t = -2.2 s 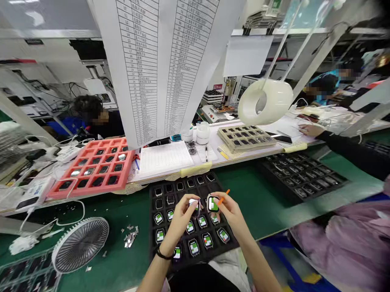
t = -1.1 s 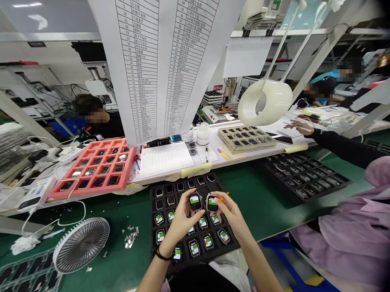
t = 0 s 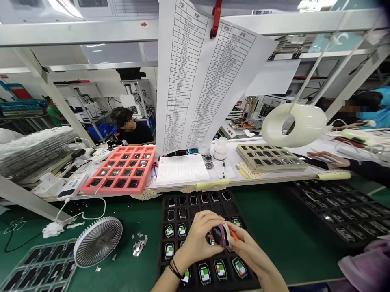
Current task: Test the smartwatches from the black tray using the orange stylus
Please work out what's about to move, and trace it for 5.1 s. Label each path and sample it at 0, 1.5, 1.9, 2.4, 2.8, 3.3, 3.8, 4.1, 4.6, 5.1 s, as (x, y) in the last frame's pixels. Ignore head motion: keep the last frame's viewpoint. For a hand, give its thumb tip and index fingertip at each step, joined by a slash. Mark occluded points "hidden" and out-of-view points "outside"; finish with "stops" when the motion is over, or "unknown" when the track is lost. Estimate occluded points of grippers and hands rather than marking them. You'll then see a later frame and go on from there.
orange stylus: (233, 234) (225, 206) (222, 207) (253, 227) (255, 230) (255, 230) (254, 233) (252, 233) (228, 225) (235, 226)
purple smartwatch: (219, 236) (212, 230) (211, 230) (211, 228) (211, 227) (211, 229) (210, 229) (210, 229) (209, 224) (207, 223)
cream smartwatch: (227, 234) (220, 228) (218, 227) (218, 226) (218, 225) (219, 227) (219, 226) (218, 226) (218, 221) (218, 221)
left hand: (221, 242)/(228, 225) (217, 238)/(217, 219) (215, 237)/(215, 219) (214, 235)/(214, 216) (213, 235)/(214, 216) (216, 236)/(216, 217) (216, 235)/(217, 216) (214, 235)/(216, 216) (211, 229)/(215, 212) (219, 231)/(215, 210)
right hand: (228, 234)/(218, 223) (223, 200)/(217, 204) (221, 202)/(220, 210) (253, 220)/(240, 229) (255, 222)/(243, 230) (249, 221)/(238, 231) (242, 223)/(231, 231) (238, 224)/(226, 233) (209, 227)/(226, 229) (218, 223)/(232, 230)

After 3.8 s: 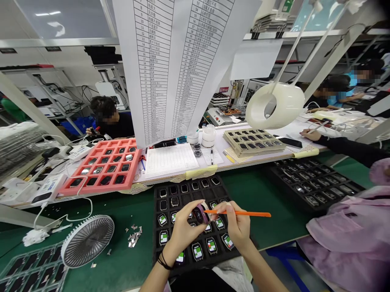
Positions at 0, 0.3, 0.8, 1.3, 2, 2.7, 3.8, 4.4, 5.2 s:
orange stylus: (238, 213) (236, 213) (215, 209) (221, 209) (224, 205) (205, 193) (178, 212) (194, 203) (197, 204)
purple smartwatch: (199, 215) (198, 214) (197, 210) (195, 210) (191, 198) (185, 198) (186, 200) hidden hidden
cream smartwatch: (205, 212) (205, 211) (204, 207) (204, 207) (210, 203) (198, 196) (197, 196) (197, 196) hidden
white smartwatch: (174, 217) (174, 217) (174, 217) (174, 217) hidden hidden (173, 218) (186, 207) (188, 209)
left hand: (204, 219)/(204, 202) (202, 220)/(204, 202) (200, 214)/(203, 198) (207, 215)/(203, 196) (197, 204)/(189, 189) (186, 200)/(188, 194) (167, 225)/(165, 212) (167, 217)/(165, 214) (159, 218)/(163, 218)
right hand: (227, 205)/(217, 214) (223, 207)/(213, 217) (197, 213)/(213, 212) (206, 208)/(219, 213) (212, 201)/(220, 209) (196, 193)/(199, 196) (173, 209)/(170, 213) (185, 203)/(182, 201) (188, 203)/(184, 201)

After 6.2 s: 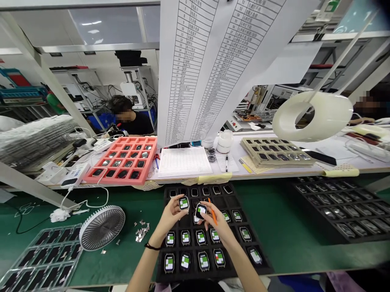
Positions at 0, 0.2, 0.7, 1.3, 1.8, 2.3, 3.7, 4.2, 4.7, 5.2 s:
orange stylus: (213, 212) (217, 212) (220, 215) (222, 215) (223, 216) (233, 220) (224, 213) (225, 212) stops
white smartwatch: (183, 203) (190, 203) (194, 211) (195, 212) (197, 213) (197, 227) (196, 208) (197, 209) (196, 212) (198, 214)
white smartwatch: (200, 211) (205, 212) (207, 214) (207, 214) (209, 215) (223, 224) (211, 211) (211, 212) stops
left hand: (187, 209)/(183, 195) (192, 205)/(190, 194) (193, 208)/(195, 201) (194, 209)/(196, 202) (197, 211)/(198, 203) (201, 245)/(196, 213) (195, 206)/(197, 200) (197, 206)/(198, 201) (196, 207)/(197, 203) (201, 212)/(200, 206)
right hand: (201, 212)/(200, 203) (204, 212)/(203, 204) (209, 215)/(205, 204) (210, 213)/(205, 205) (210, 214)/(207, 206) (223, 238)/(218, 211) (211, 210)/(209, 203) (214, 209)/(210, 202) stops

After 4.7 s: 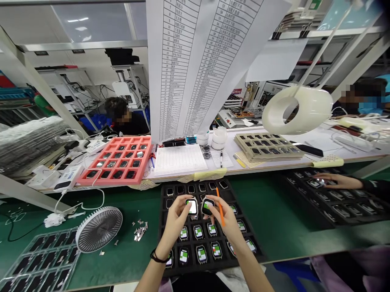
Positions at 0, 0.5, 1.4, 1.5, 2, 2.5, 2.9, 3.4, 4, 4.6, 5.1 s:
white smartwatch: (191, 207) (193, 209) (192, 207) (193, 206) (193, 205) (193, 206) (192, 211) (192, 209) (191, 206) (193, 204) (194, 215)
white smartwatch: (208, 207) (209, 207) (209, 209) (210, 210) (207, 206) (211, 211) (210, 213) (207, 209) (207, 205) (209, 207) (202, 213)
left hand: (191, 202)/(192, 199) (196, 207)/(195, 202) (194, 205)/(194, 198) (196, 208)/(195, 198) (196, 207)/(194, 197) (195, 207)/(195, 198) (194, 205)/(194, 206) (193, 204)/(194, 202) (192, 202)/(193, 198) (201, 213)/(194, 195) (203, 220)/(206, 205)
right hand: (208, 204)/(205, 198) (210, 202)/(206, 199) (211, 202)/(205, 201) (210, 203)/(206, 202) (204, 211)/(204, 199) (207, 205)/(206, 204) (208, 203)/(206, 206) (202, 214)/(203, 203) (204, 210)/(204, 198) (212, 202)/(207, 198) (204, 210)/(199, 201)

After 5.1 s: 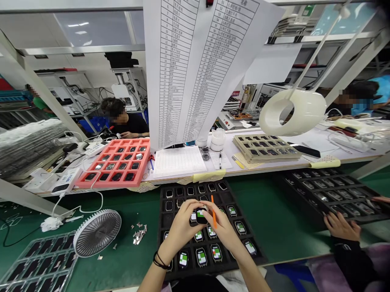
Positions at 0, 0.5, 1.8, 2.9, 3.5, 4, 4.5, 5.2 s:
orange stylus: (214, 212) (218, 217) (221, 219) (241, 225) (244, 227) (242, 228) (243, 228) (238, 228)
white smartwatch: (194, 217) (199, 221) (201, 223) (197, 216) stops
white smartwatch: (202, 215) (206, 219) (208, 219) (203, 213) stops
right hand: (204, 212)/(199, 202) (205, 214)/(197, 207) (207, 222)/(202, 208) (239, 212)/(222, 223) (244, 214)/(226, 227) (239, 213)/(222, 226) (242, 214)/(224, 226) (234, 214)/(218, 223)

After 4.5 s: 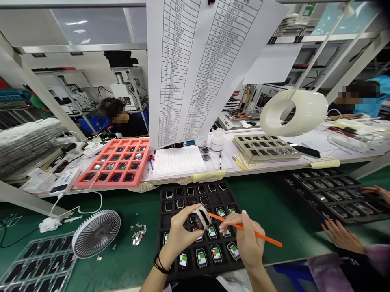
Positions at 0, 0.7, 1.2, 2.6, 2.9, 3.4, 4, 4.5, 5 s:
orange stylus: (244, 230) (239, 230) (246, 226) (247, 226) (248, 225) (224, 216) (230, 215) (231, 215) (245, 210)
white smartwatch: (199, 218) (198, 218) (200, 219) (201, 219) (202, 219) (198, 212) (196, 205) (195, 203) (199, 202)
white smartwatch: (205, 215) (204, 215) (207, 216) (208, 216) (209, 215) (205, 213) (213, 209) (215, 208) (228, 197)
left hand: (196, 226)/(201, 205) (197, 226)/(202, 205) (196, 229)/(203, 207) (198, 229)/(204, 207) (201, 227)/(205, 205) (207, 220)/(203, 197) (201, 211)/(193, 196) (195, 204)/(192, 194) (201, 205)/(202, 201)
right hand: (243, 216)/(225, 228) (235, 216)/(218, 224) (243, 210)/(228, 222) (244, 211)/(231, 223) (248, 212)/(229, 218) (207, 214)/(223, 222) (215, 209)/(227, 220) (216, 208)/(228, 220) (228, 203)/(241, 216)

